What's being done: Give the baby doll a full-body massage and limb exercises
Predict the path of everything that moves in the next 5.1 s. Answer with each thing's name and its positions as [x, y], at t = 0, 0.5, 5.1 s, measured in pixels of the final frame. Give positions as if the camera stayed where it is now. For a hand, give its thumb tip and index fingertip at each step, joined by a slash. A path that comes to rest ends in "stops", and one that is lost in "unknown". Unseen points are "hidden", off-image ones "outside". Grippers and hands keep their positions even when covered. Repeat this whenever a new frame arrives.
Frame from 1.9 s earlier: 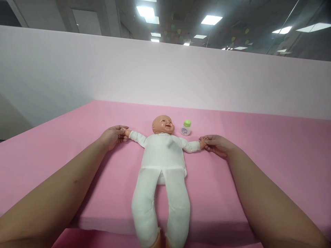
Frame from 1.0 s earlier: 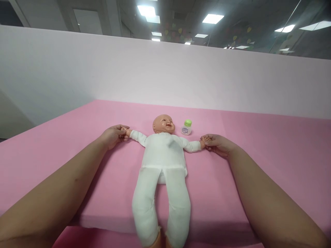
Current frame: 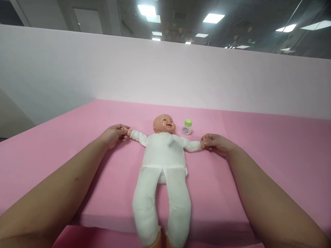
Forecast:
left hand: [129, 132]/[129, 129] [127, 130]/[130, 128] [142, 130]/[139, 122]
right hand: [205, 145]/[203, 142] [204, 138]/[202, 139] [196, 131]/[205, 122]

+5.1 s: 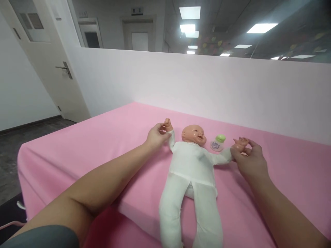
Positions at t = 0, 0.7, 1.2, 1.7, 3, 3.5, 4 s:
baby doll with white cloth body: [192, 175] [190, 176] [189, 175] [190, 176] [187, 175] stops
left hand: [170, 136]/[169, 128] [178, 151]/[186, 145] [163, 133]/[160, 136] [166, 134]/[164, 133] [165, 135]/[162, 129] [160, 134]/[155, 127] [169, 136]/[167, 132]
right hand: [230, 150]/[243, 141] [208, 163]/[204, 158] [231, 152]/[236, 150] [231, 151]/[238, 147] [228, 151]/[231, 147] [228, 155]/[236, 151] [228, 151]/[229, 148]

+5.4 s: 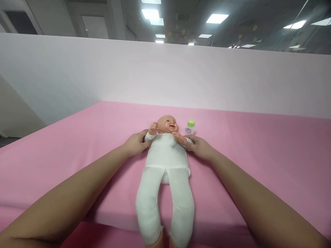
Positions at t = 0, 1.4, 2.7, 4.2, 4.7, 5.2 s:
left hand: [152, 142]/[153, 136] [139, 129]/[135, 129] [152, 145]/[161, 133] [138, 127]/[134, 126] [135, 129]/[129, 124] [145, 132]/[146, 123]
right hand: [183, 141]/[182, 140] [197, 136]/[201, 131] [180, 150]/[176, 141] [200, 134]/[203, 132] unknown

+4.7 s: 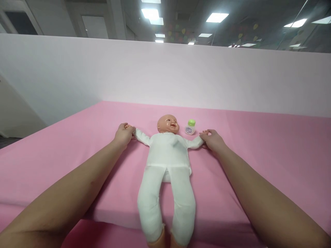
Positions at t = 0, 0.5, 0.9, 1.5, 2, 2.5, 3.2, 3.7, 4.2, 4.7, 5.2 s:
left hand: [136, 128]/[130, 124] [145, 131]/[146, 122] [160, 146]/[164, 133] [161, 141]/[162, 131] [156, 135]/[156, 132] [133, 124]/[125, 121] [129, 173]/[130, 160] unknown

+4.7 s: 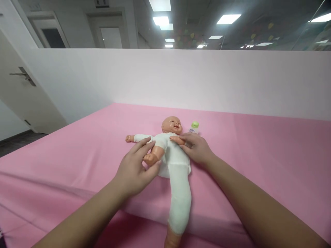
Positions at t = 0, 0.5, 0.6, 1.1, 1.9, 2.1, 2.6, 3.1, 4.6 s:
left hand: [157, 160]/[156, 143] [164, 156]/[163, 143] [160, 160]/[157, 144] [127, 203]/[124, 175] [126, 202]/[126, 175] [138, 184]/[138, 161] [159, 166]/[160, 149] [144, 183]/[146, 160] [148, 169]/[148, 150]
right hand: [181, 144]/[177, 139] [180, 147]/[175, 143] [184, 142]/[183, 133] [208, 135]/[213, 131] [203, 131]/[204, 132] [189, 139]/[190, 129] [178, 152]/[171, 149] [193, 134]/[193, 128] [181, 142]/[177, 138]

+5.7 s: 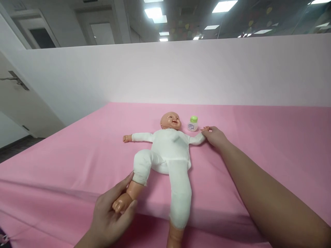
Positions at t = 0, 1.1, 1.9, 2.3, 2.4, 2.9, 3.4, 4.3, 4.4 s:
left hand: [133, 198]/[133, 175] [129, 219]/[130, 195] [146, 176]/[144, 156] [161, 156]/[159, 143] [165, 155]/[162, 144] [146, 172]/[145, 156] [122, 211]/[122, 188] [144, 170]/[140, 154] [149, 164]/[145, 150]
right hand: [204, 132]/[206, 130] [204, 131]/[206, 130] [185, 136]/[186, 128] [178, 143]/[175, 138] [178, 143]/[173, 139] [188, 133]/[191, 121] [203, 130]/[213, 124] [188, 133]/[193, 118] [183, 137]/[181, 127]

